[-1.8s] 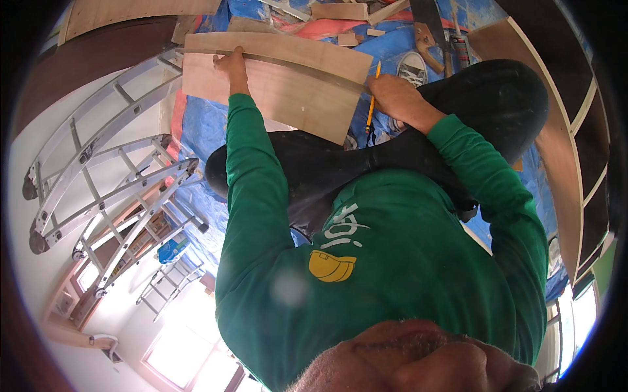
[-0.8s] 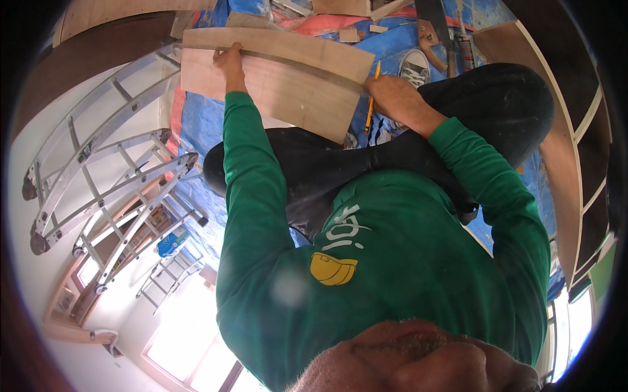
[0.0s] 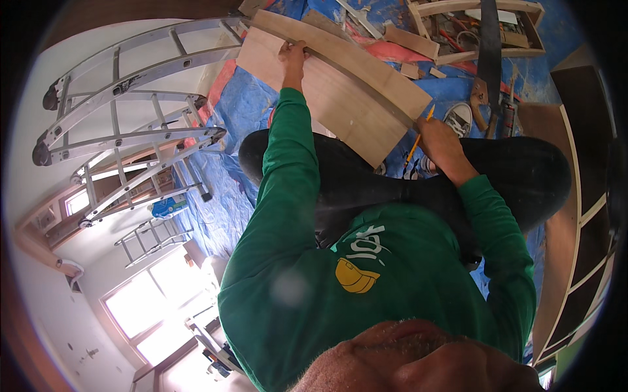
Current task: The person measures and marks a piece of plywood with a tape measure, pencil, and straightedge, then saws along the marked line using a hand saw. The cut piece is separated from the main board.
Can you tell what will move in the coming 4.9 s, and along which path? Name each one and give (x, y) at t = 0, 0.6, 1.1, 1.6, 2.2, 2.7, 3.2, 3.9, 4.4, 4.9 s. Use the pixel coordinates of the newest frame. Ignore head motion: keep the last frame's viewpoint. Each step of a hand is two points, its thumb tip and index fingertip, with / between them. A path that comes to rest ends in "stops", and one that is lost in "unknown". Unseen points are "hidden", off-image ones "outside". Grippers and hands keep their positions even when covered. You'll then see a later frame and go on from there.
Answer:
yellow pencil: (420, 135) (420, 136) (420, 134) (420, 133) (420, 134) (420, 132) (422, 133) (326, 5) hidden hidden
left hand: (304, 42)/(295, 38) (302, 44)/(288, 44) (304, 46)/(293, 40) (303, 45)/(295, 39) (303, 46)/(294, 40) (309, 48)/(292, 43) (329, 68)/(292, 45) (341, 70)/(300, 46) (344, 75)/(303, 50) (347, 71)/(304, 48)
right hand: (422, 135)/(425, 127) (424, 133)/(425, 128) (425, 133)/(425, 128) (423, 133)/(424, 127) (422, 134)/(425, 127) (425, 133)/(424, 128) (425, 136)/(426, 129) (310, 20)/(315, 18) (256, 20)/(261, 21) (271, 27)/(274, 25)

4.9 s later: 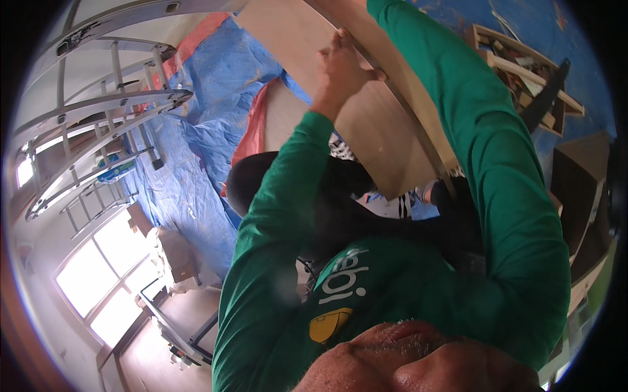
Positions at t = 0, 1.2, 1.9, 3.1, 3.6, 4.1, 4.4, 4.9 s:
long wooden straightedge strip: (381, 75) (418, 81) (541, 246) (374, 67) (377, 70) (378, 74) stops
yellow pencil: hidden (495, 179) (502, 299) (448, 160) (441, 166) stops
left hand: (383, 80)/(339, 30) (366, 44)/outside (391, 64)/(371, 17) (361, 41)/(331, 19) (353, 38)/(320, 17) (352, 38)/(327, 14) (342, 33)/(307, 13) (347, 51)/(306, 12)
right hand: outside (481, 186)/(489, 173) (507, 294)/(503, 280) (440, 168)/(446, 162) (441, 172)/(443, 166) stops

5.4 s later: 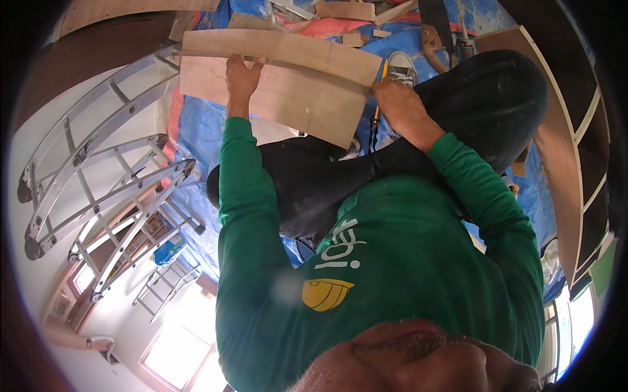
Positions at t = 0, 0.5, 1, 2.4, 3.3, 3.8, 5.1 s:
long wooden straightedge strip: (284, 65) (288, 66) (286, 65) (288, 65) (441, 69) (507, 89) (467, 59)
yellow pencil: (381, 88) (388, 92) (388, 94) (409, 84) (487, 145) (518, 180) (466, 113)
left hand: (272, 65)/(236, 53) (290, 72)/(238, 58) (290, 72)/(238, 58) (292, 67)/(240, 55) (218, 51)/(213, 61) (231, 55)/(220, 68) (244, 70)/(222, 69)
right hand: (384, 96)/(384, 91) (388, 101)/(388, 94) (389, 102)/(389, 95) (402, 92)/(406, 86) (565, 104)/(564, 71) (504, 164)/(501, 166) (468, 126)/(468, 128)

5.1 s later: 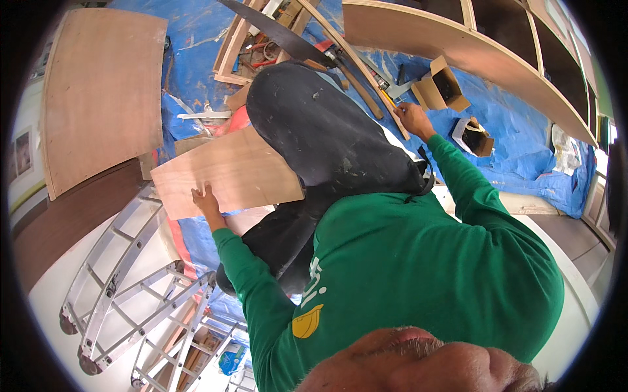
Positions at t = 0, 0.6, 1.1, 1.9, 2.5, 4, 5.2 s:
plywood board: (231, 172) (231, 172) (237, 172) (235, 169) (190, 211) (184, 193) (191, 187)
long wooden straightedge strip: (355, 59) (303, 5) stops
yellow pencil: (390, 100) (273, 58) stops
hand saw with wooden handle: (286, 41) (281, 39) (274, 30) (294, 24) outside (185, 244) (143, 264)
left hand: (207, 182)/(192, 188) (210, 212)/(198, 201) (182, 209)/(173, 214) (139, 201)/(139, 200) (97, 237)/(99, 235) (94, 210)/(100, 212) (97, 204)/(101, 206)
right hand: (395, 109)/(399, 110) (294, 58)/(298, 63) (343, 80)/(344, 74) (365, 79)/(367, 71) (296, 22)/(290, 20) (301, 195)/(277, 167) (165, 224)/(150, 195)

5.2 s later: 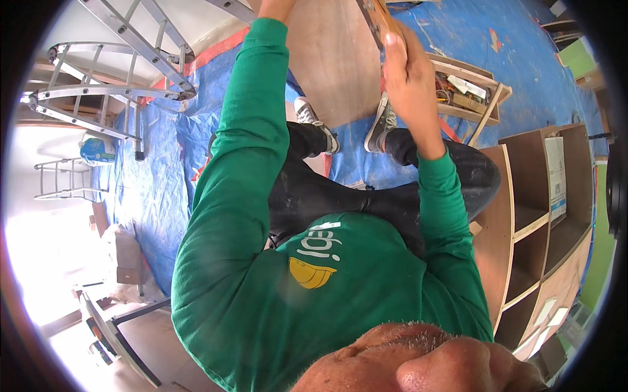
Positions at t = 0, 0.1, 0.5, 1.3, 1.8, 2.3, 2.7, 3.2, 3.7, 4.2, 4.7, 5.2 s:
plywood board: (332, 49) (331, 51) (334, 44) (384, 61) (359, 99) (354, 102) (390, 92) (371, 45) (327, 56) (335, 57) (334, 58) (332, 50)
hand saw with wooden handle: (370, 12) (377, 30) (393, 60) (427, 65) (459, 83) (461, 83) (414, 67) (392, 51) (379, 34) (396, 65) (385, 53) (363, 11)
left hand: outside outside outside (385, 91)/(379, 54) (395, 135)/(397, 111) (395, 134)/(397, 116) (385, 130)/(390, 115) (358, 26)/(344, 0) outside outside stops
right hand: (386, 38)/(391, 22) (403, 85)/(408, 60) (428, 158)/(428, 132) (436, 218)/(426, 180) (438, 224)/(424, 191) (439, 223)/(423, 193) (434, 221)/(423, 182) (422, 163)/(421, 145) (387, 84)/(398, 61) (410, 141)/(424, 118) (397, 115)/(409, 93) (367, 37)/(378, 22)

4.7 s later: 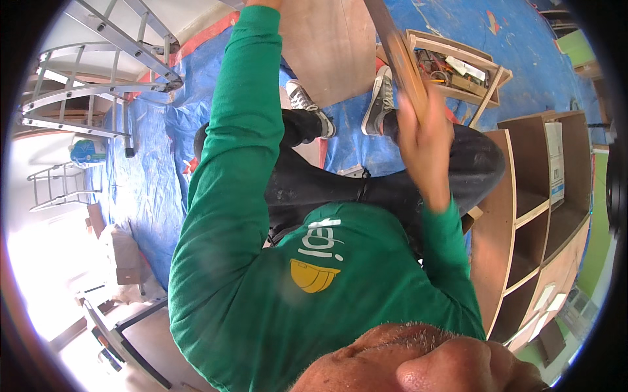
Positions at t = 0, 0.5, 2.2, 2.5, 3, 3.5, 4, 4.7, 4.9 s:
plywood board: (329, 37) (326, 30) (328, 36) (331, 31) (324, 29) (319, 16) (323, 13) (316, 8) (315, 9)
hand saw with wooden handle: (388, 31) outside (372, 6) (397, 32) (400, 52) outside outside (315, 23) (375, 19)
right hand: (402, 98)/(414, 75) (367, 14)/outside (380, 39)/(393, 18) (413, 106)/(424, 87) (417, 143)/(434, 118) (371, 15)/outside (382, 30)/(392, 14) (380, 134)/(388, 105) (421, 149)/(433, 122)

